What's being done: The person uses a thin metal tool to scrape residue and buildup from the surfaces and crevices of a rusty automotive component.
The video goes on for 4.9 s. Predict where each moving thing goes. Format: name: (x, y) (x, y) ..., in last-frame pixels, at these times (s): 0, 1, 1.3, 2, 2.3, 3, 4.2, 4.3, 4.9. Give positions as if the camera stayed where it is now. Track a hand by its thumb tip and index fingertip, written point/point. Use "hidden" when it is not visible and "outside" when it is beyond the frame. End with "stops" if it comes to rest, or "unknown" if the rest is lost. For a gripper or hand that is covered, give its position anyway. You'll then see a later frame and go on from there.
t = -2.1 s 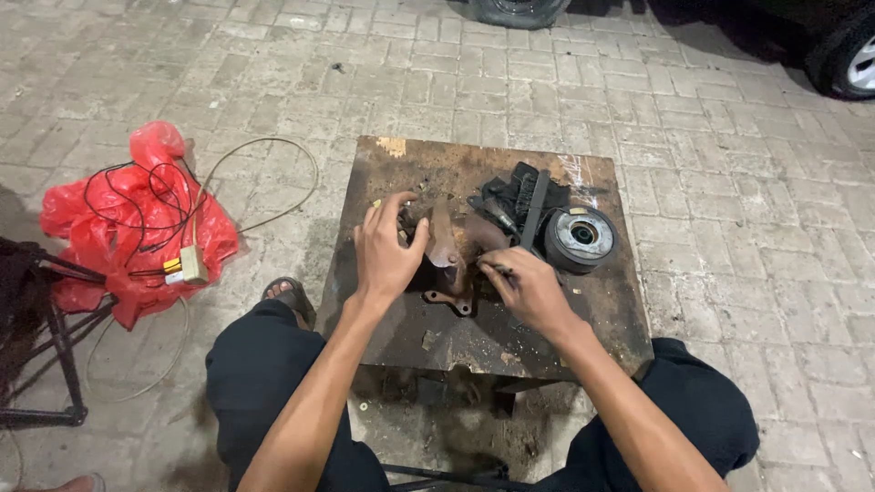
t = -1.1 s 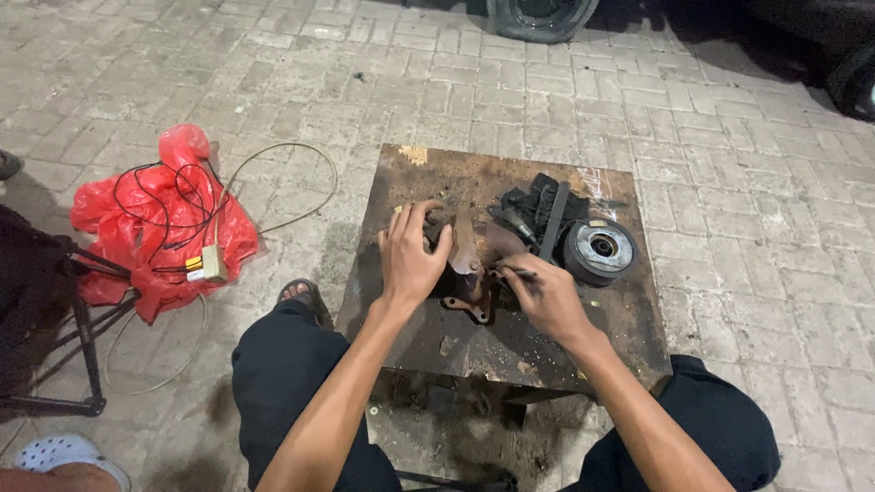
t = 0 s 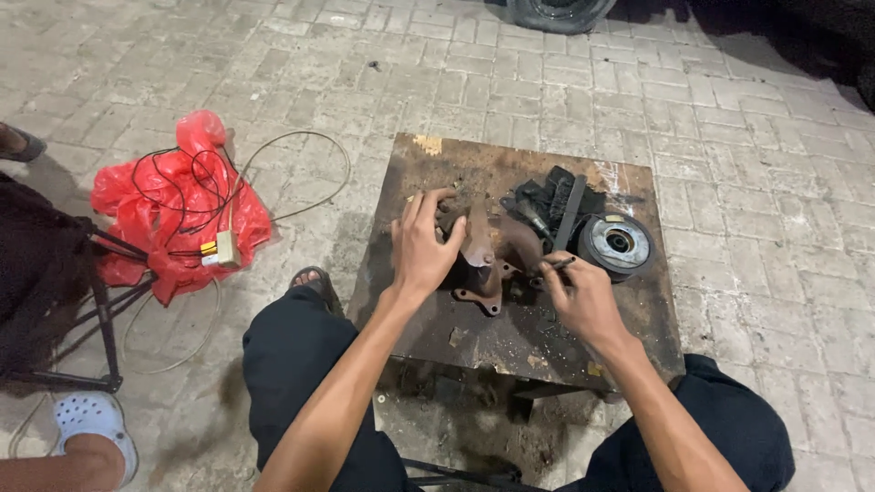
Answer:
thin metal scraping tool: (550, 267) (548, 269) (523, 269) (541, 267) (539, 272) (523, 280) (534, 275) (526, 276) (525, 276)
right hand: (545, 266)/(541, 268) (543, 268)/(536, 270) (511, 261)/(507, 263) (534, 266)/(529, 266) (525, 267)/(519, 265) (513, 277)/(509, 276) (526, 272)/(519, 270) (512, 274)/(508, 269) (510, 270)/(505, 266)

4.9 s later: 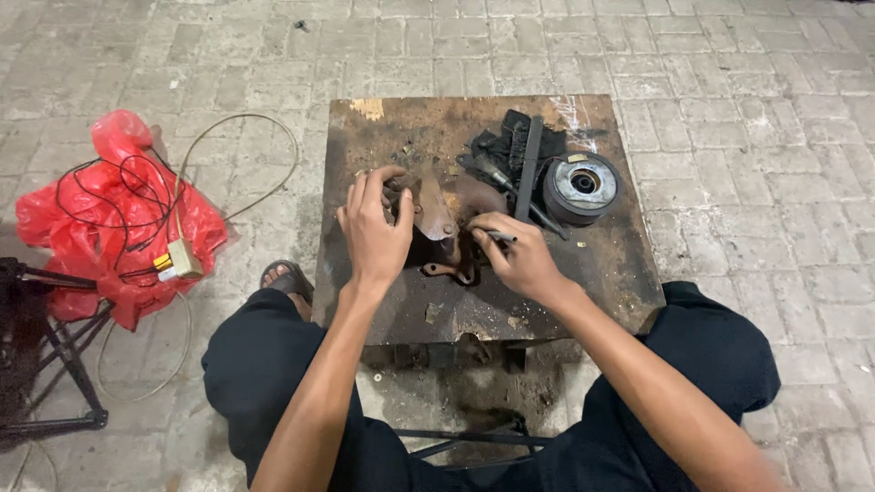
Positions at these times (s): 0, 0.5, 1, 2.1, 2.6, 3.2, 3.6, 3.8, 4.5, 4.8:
thin metal scraping tool: (491, 234) (527, 225) (504, 232) (513, 231) (495, 232) (490, 237) (521, 229) (499, 228) (502, 221) (524, 225)
right hand: (474, 229)/(468, 226) (518, 226)/(513, 225) (501, 232)/(488, 227) (503, 230)/(491, 229) (486, 236)/(475, 235) (482, 236)/(473, 234) (511, 228)/(504, 227) (485, 226)/(479, 226) (497, 227)/(489, 229) (512, 227)/(504, 227)

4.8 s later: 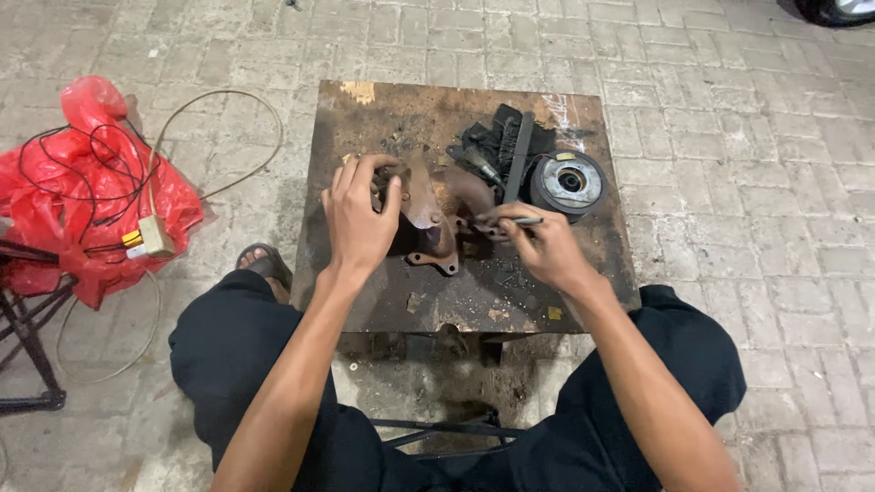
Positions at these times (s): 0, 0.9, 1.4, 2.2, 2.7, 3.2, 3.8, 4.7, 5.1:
thin metal scraping tool: (511, 223) (487, 220) (483, 227) (495, 224) (502, 216) (504, 209) (496, 207) (500, 217) (558, 205)
left hand: (395, 179)/(395, 164) (393, 178)/(390, 160) (396, 178)/(393, 161) (389, 184)/(387, 159) (393, 186)/(391, 161) (391, 185)/(389, 161) (391, 184)/(387, 162) (387, 187)/(385, 164) (378, 179)/(376, 159)
right hand: (499, 224)/(491, 223) (478, 218)/(469, 222) (474, 229)/(461, 226) (487, 230)/(480, 227) (491, 217)/(482, 218) (500, 199)/(487, 205) (488, 204)/(476, 209) (493, 209)/(484, 214) (563, 194)/(538, 206)

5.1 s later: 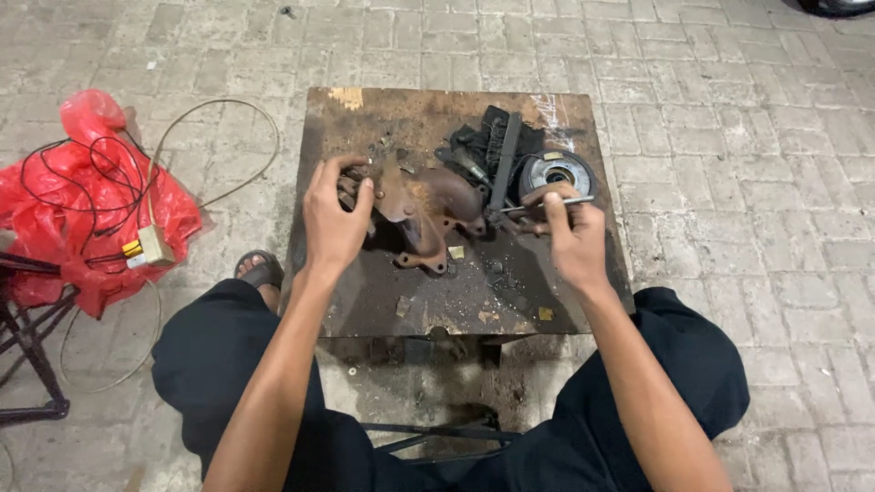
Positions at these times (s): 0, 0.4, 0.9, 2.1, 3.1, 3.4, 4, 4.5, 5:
thin metal scraping tool: (545, 204) (522, 212) (480, 201) (465, 213) (467, 214) (458, 216) (474, 206) (473, 217) (470, 223)
left hand: (365, 182)/(363, 162) (353, 178)/(358, 165) (345, 174)/(354, 165) (351, 179)/(355, 166) (354, 177)/(359, 167) stops
right hand: (550, 192)/(526, 205) (523, 203)/(508, 210) (468, 203)/(458, 198) (449, 206)/(441, 205) (461, 210)/(454, 211) (441, 210)/(437, 206) (458, 201)/(452, 201) (457, 213)/(451, 213) (458, 221)/(455, 221)

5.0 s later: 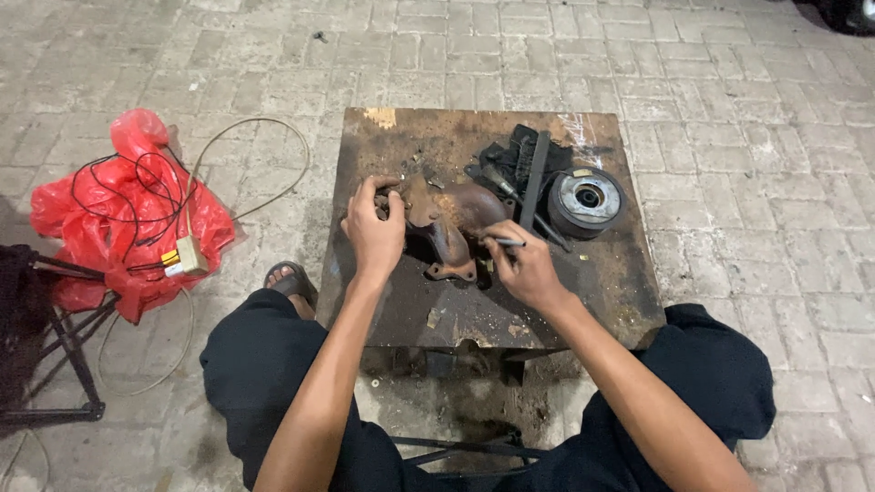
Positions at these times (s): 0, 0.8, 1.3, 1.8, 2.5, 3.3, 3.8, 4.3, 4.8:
thin metal scraping tool: (496, 241) (492, 233) (511, 235) (526, 248) (526, 230) (515, 238) (518, 230) (512, 249) (505, 249)
right hand: (484, 238)/(481, 238) (475, 224)/(470, 221) (504, 232)/(495, 230) (512, 244)/(510, 235) (509, 226)/(501, 228) (498, 230)/(492, 232) (501, 225)/(495, 229) (499, 240)/(495, 255) (489, 237)/(491, 251)

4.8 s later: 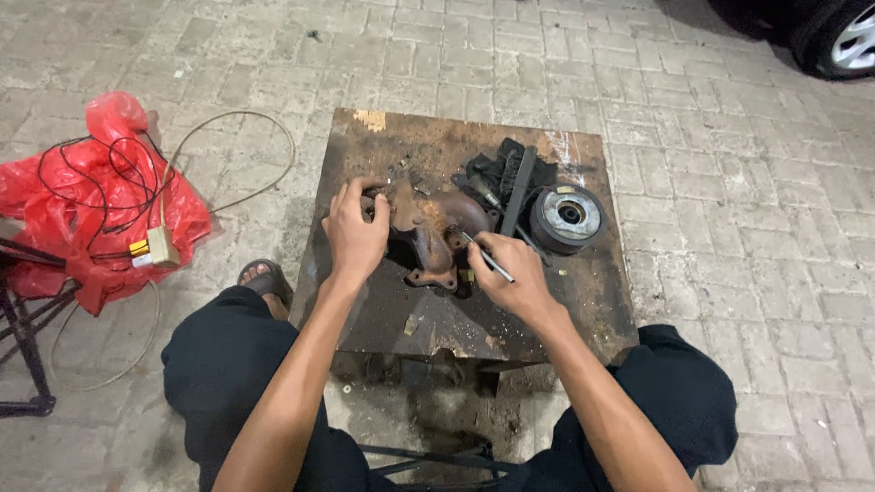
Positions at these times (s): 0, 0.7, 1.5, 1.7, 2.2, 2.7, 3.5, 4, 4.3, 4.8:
thin metal scraping tool: (487, 257) (555, 242) (531, 279) (516, 278) (481, 269) (503, 292) (542, 268) (502, 282) (514, 288) (513, 273)
right hand: (472, 245)/(473, 259) (539, 233)/(530, 255) (514, 267)/(522, 289) (502, 269)/(515, 283) (470, 256)/(463, 279) (483, 280)/(483, 306) (525, 267)/(527, 283) (484, 288)/(477, 290) (487, 281)/(493, 298) (489, 272)/(486, 264)

